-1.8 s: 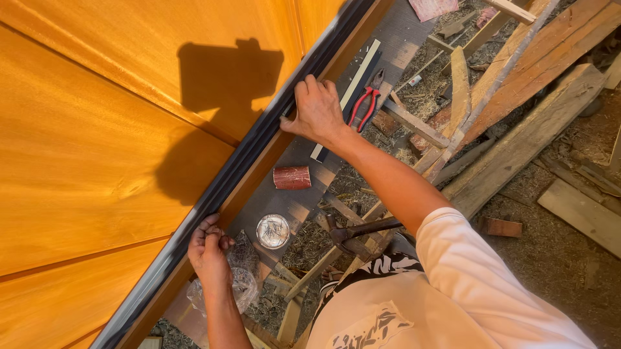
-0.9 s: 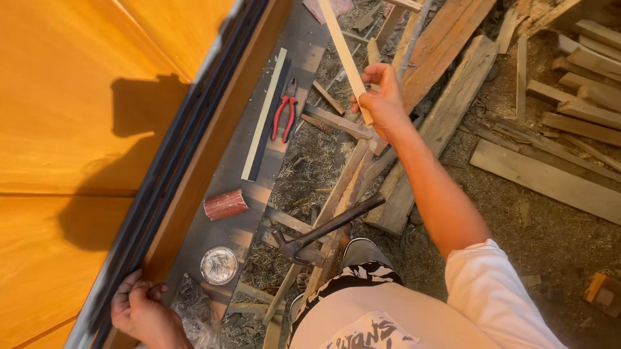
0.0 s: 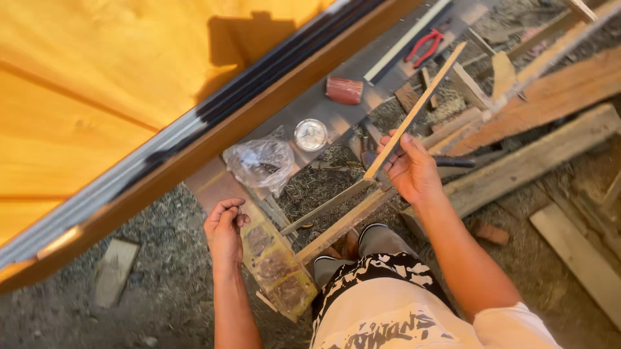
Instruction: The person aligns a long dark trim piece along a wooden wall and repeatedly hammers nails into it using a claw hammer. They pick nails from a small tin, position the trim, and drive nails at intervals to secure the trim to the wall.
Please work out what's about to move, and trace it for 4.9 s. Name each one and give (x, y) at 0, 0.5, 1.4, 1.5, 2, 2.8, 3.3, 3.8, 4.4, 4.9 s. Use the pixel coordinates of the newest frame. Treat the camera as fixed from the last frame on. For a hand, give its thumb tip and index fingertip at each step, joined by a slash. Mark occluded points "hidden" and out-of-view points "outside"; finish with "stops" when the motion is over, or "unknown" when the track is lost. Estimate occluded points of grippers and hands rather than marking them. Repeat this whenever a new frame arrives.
long dark trim strip with pale back: (415, 110) (288, 95) (232, 106) (241, 104) (240, 97) (223, 112) (249, 99) (262, 88) (246, 97) (234, 96)
left hand: (235, 209)/(241, 203) (196, 260)/(201, 251) (114, 204)/(113, 204) (135, 197)/(135, 197) (165, 170)/(168, 173) (171, 159)/(170, 160) (161, 157)/(164, 162) (161, 161)/(161, 164) (147, 163)/(158, 168) (148, 160)/(161, 166)
right hand: (405, 137)/(394, 132) (247, 126)/(252, 124) (215, 121)/(221, 125) (216, 118)/(222, 123) (204, 123)/(211, 128) (275, 90)/(295, 75) (280, 72)/(321, 39) (282, 76)/(313, 46) (285, 55)/(313, 44) (292, 55)/(322, 44)

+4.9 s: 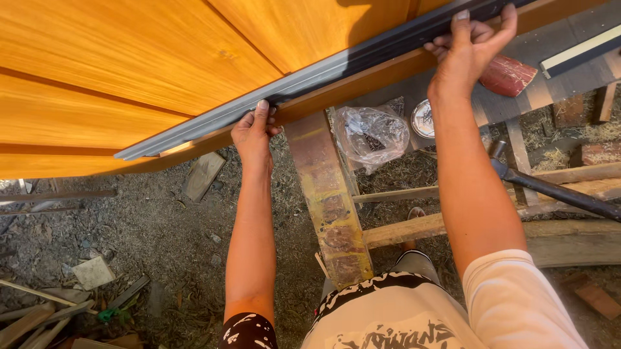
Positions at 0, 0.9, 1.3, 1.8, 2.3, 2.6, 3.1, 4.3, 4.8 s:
long dark trim strip with pale back: (374, 58) (402, 56) (435, 46) (435, 52) (421, 76) (431, 78) (414, 85) (440, 77) (443, 77)
claw hammer with dark handle: (548, 189) (548, 189) (548, 189) (548, 189) (550, 189) (542, 180) (462, 200) (410, 171) (415, 169)
left hand: (262, 103)/(271, 112) (422, 84)/(455, 69) (439, 57)/(466, 49) (442, 48)/(469, 41) (466, 47)/(477, 49) (468, 48)/(478, 48) (467, 32)/(477, 29) (470, 29)/(484, 24) (474, 27)/(484, 23)
right hand: (463, 16)/(510, 6) (457, 15)/(505, 7) (464, 10)/(516, 6) (473, 32)/(515, 24) (529, 196)/(560, 177) (525, 188)/(538, 173) (489, 202)/(476, 211) (444, 164)/(431, 167) (449, 164)/(436, 162)

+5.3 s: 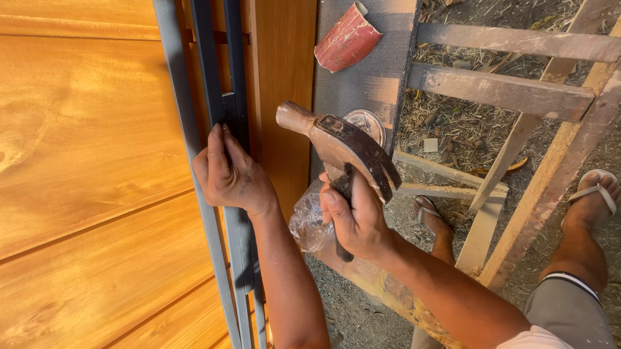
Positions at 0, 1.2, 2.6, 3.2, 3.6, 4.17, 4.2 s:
claw hammer with dark handle: (342, 189) (290, 176) (333, 195) (298, 196) (290, 195) (303, 197) (301, 198)
left hand: (225, 133)/(217, 127) (224, 132)/(219, 124) (230, 149)/(211, 128) (223, 165)/(219, 132) stops
right hand: (329, 194)/(323, 179) (276, 183)/(273, 157) (315, 196)/(310, 187) (280, 196)/(276, 185) (273, 190)/(277, 161) (280, 199)/(287, 172) (282, 198)/(290, 169)

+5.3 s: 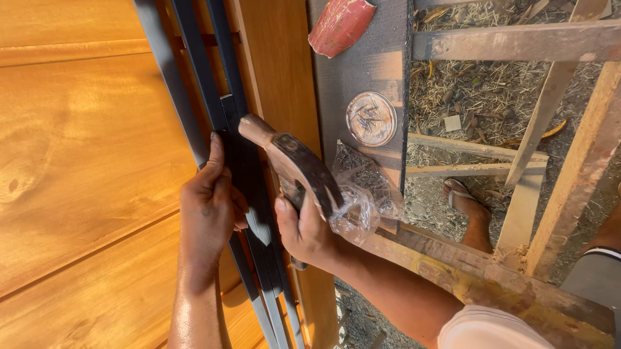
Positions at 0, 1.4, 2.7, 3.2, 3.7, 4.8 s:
claw hammer with dark handle: (293, 197) (332, 192) outside outside outside outside
small thin nail: hidden hidden hidden hidden (357, 120) (333, 336)
left hand: (222, 170)/(224, 136) (220, 162)/(224, 129) (368, 134)/(376, 119) (371, 125)/(372, 112) (363, 120)/(359, 109) (326, 347)/(325, 348)
right hand: (279, 194)/(284, 164) (320, 201)/(318, 198) outside outside outside outside

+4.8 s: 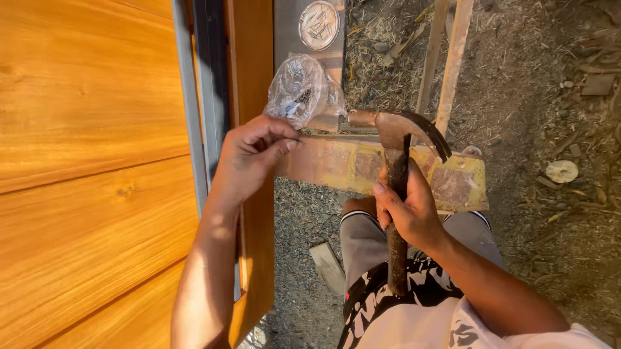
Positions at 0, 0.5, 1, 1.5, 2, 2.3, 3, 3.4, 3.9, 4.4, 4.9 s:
claw hammer with dark handle: (397, 189) (371, 180) (346, 169) (341, 173) (327, 168) (284, 141) (264, 136) (290, 146) (317, 160) (307, 147) (272, 120)
small thin nail: (299, 141) (237, 58) (230, 70) (230, 72) (229, 71) (229, 72) (227, 72) (230, 70) (234, 66) stops
left hand: (294, 140)/(295, 135) (233, 56)/(237, 53) (224, 69)/(227, 67) (225, 68)/(228, 64) (224, 73)/(228, 66) (222, 71)/(226, 66) (220, 73)/(224, 67) (227, 77)/(221, 58) (236, 123)/(206, 122) (227, 114)/(210, 116) (227, 115)/(211, 110)
right hand: (379, 186)/(386, 181) (355, 173)/(364, 173) (327, 166)/(335, 162) (322, 171)/(331, 166) (312, 164)/(316, 162) (271, 140)/(270, 135) (253, 129)/(252, 116) (282, 142)/(281, 143) (308, 155)/(307, 155) (297, 142)/(294, 138) (265, 114)/(268, 98)

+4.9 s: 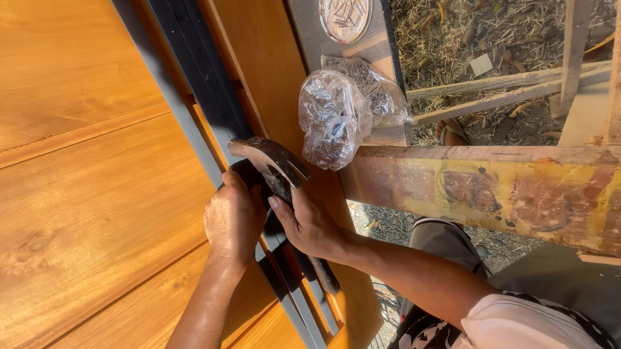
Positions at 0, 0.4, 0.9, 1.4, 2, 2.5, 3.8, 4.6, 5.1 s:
claw hammer with dark handle: (288, 204) (284, 199) (295, 202) (287, 199) (288, 197) (291, 203) (558, 281) (605, 324) outside
small thin nail: hidden hidden hidden hidden hidden hidden (317, 11) (275, 30) (138, 319)
left hand: (257, 190)/(239, 192) (255, 193)/(238, 196) (258, 189)/(238, 192) (257, 190)/(238, 192) (257, 191)/(240, 196) (257, 190)/(240, 193) (315, 16)/(309, 10) (275, 34)/(274, 26) (129, 329)/(122, 321)
right hand: (276, 202)/(278, 176) (277, 212)/(275, 191) (284, 201)/(284, 174) (279, 198)/(279, 174) (273, 194)/(274, 171) (271, 188)/(274, 163) (532, 269)/(518, 267) (578, 307)/(573, 288) outside

